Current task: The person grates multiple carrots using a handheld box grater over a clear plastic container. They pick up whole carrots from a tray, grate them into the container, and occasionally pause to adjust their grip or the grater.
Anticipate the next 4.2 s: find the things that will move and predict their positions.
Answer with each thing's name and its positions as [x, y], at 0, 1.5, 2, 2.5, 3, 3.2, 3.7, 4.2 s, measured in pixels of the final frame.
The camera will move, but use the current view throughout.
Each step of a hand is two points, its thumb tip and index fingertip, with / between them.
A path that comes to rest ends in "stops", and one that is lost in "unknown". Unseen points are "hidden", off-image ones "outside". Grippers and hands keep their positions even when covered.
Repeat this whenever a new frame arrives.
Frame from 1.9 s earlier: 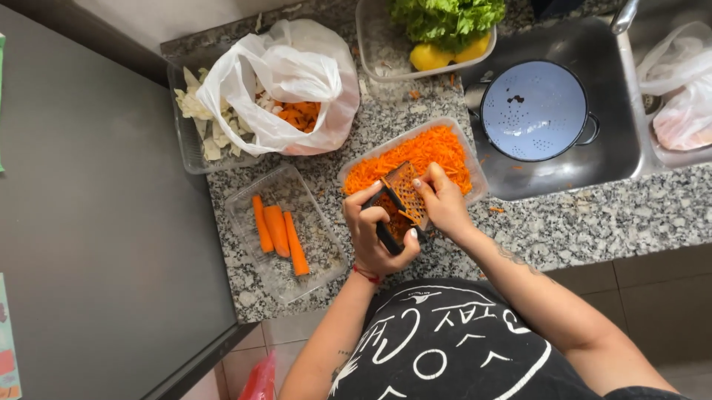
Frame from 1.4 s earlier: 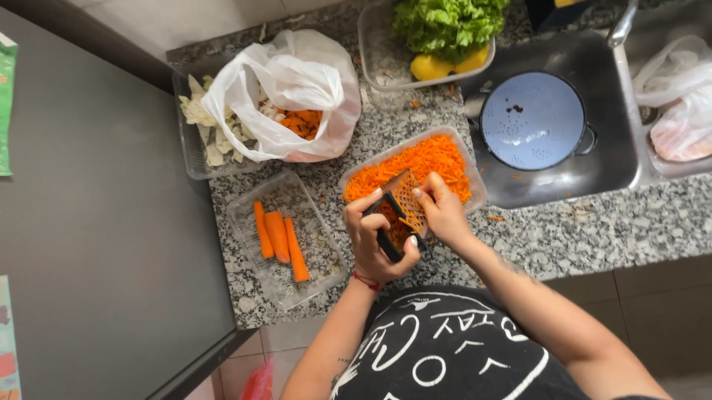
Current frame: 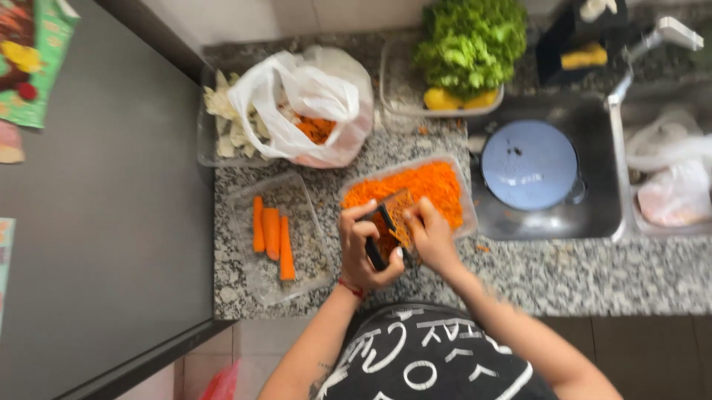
box grater with black handle: [390, 227] [388, 226] [395, 230] [406, 225] [412, 207] [404, 214] [388, 216] [395, 221]
long peeled carrot: [286, 248] [286, 248] [286, 248] [286, 248] [286, 248] [286, 248] [290, 246] [309, 225]
small carrot stub: [412, 218] [410, 222] [493, 209] [522, 210] [522, 210] [522, 210] [522, 210] [514, 228]
left hand: [396, 251]/[371, 244] [400, 254]/[373, 245] [421, 268]/[386, 245] [451, 281]/[407, 253] [433, 247]/[402, 200] [382, 248]/[369, 180] [294, 273]/[288, 282] [319, 260]/[325, 270]
right hand: [404, 213]/[409, 217] [414, 233]/[416, 223] [496, 225]/[498, 209] [485, 220]/[483, 202] [443, 235]/[449, 207] [397, 271]/[395, 237] [392, 259]/[383, 245] [512, 228]/[515, 217]

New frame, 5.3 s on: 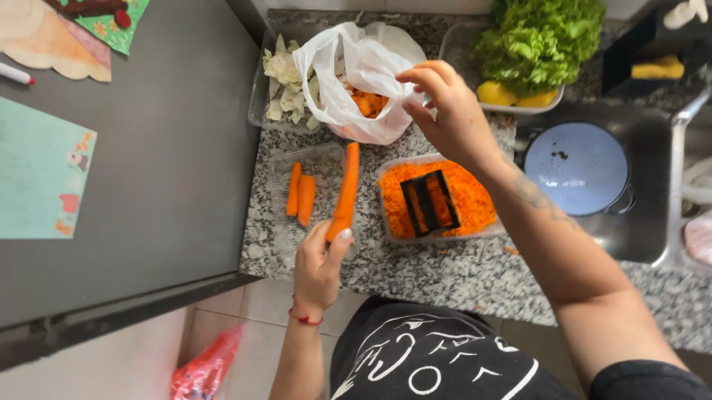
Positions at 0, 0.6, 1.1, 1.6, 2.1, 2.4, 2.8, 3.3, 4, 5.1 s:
box grater with black handle: [429, 203] [433, 207] [430, 199] [429, 209] [429, 210] [426, 214] [425, 211] [431, 211] [426, 210] [407, 218]
long peeled carrot: [346, 194] [558, 196] [513, 211] [474, 194] [469, 189] [462, 197] [463, 186] [468, 181] [461, 212] [445, 205]
left hand: [345, 232]/[351, 245] [464, 259]/[448, 190] [475, 220]/[447, 191] [451, 215]/[427, 201] [445, 216]/[422, 203] [445, 216]/[421, 203] [444, 215]/[421, 202] [445, 216]/[421, 202] [444, 217]/[421, 204] [419, 220]/[394, 208]
right hand: [408, 113]/[397, 91] [549, 196]/[587, 195] [535, 198]/[537, 201] [479, 175]/[485, 183] [470, 171]/[475, 181] [465, 171]/[471, 181] [465, 166]/[468, 179] [467, 171]/[472, 180] [459, 201]/[466, 207] [441, 190]/[445, 198]

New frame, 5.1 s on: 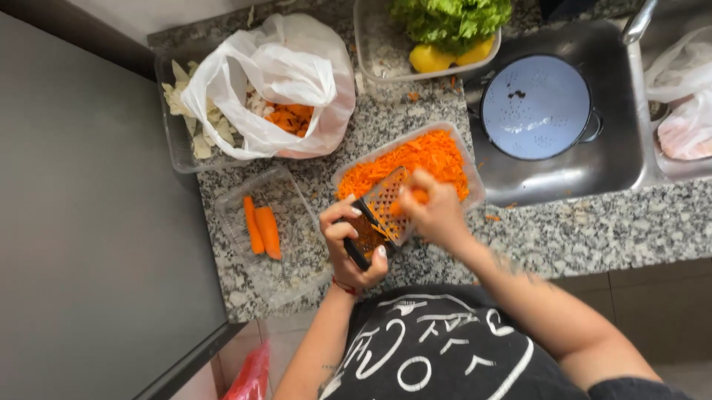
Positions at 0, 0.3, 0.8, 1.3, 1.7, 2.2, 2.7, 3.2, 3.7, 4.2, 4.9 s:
box grater with black handle: [376, 220] [382, 212] [379, 214] [378, 213] [382, 217] [382, 214] [384, 212] [388, 212] [386, 213] stops
long peeled carrot: [409, 200] [419, 181] [405, 188] [401, 181] [408, 181] [403, 195] [412, 192] [422, 189] [417, 190] [404, 199] hidden
left hand: [381, 244]/[352, 239] [387, 240]/[356, 235] [390, 237]/[360, 232] stops
right hand: [399, 191]/[406, 197] [411, 175]/[417, 181] [382, 185]/[394, 181] [383, 175]/[397, 174] [395, 176]/[406, 174] [388, 189]/[398, 187] [393, 193]/[404, 192] [410, 188]/[420, 187] [408, 189]/[420, 187] [406, 181]/[422, 200] [397, 179]/[413, 197]

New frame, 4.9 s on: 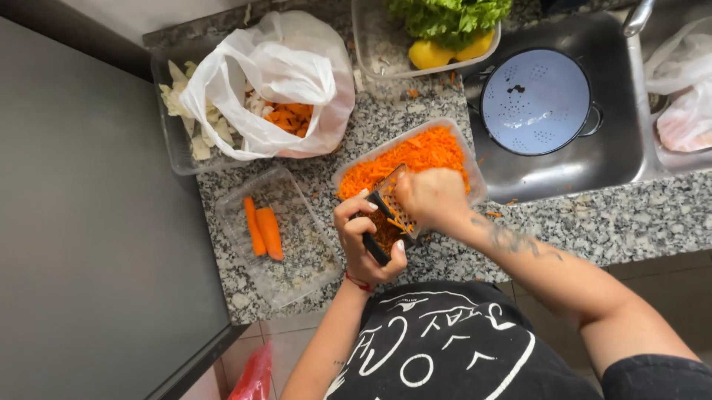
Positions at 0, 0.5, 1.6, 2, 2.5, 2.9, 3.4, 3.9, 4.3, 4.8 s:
box grater with black handle: [388, 214] [393, 214] [397, 216] stops
long peeled carrot: hidden hidden [423, 197] [416, 211] [424, 200] [413, 212] [419, 202] [417, 204] stops
right hand: [402, 181]/[419, 199] [410, 165]/[427, 191] [419, 198]/[423, 195] [415, 206]/[417, 207] [426, 197]/[429, 200] [410, 210]/[414, 208] [412, 199]/[418, 196] [416, 201]/[419, 200] [407, 202]/[414, 204] [409, 197]/[414, 197]

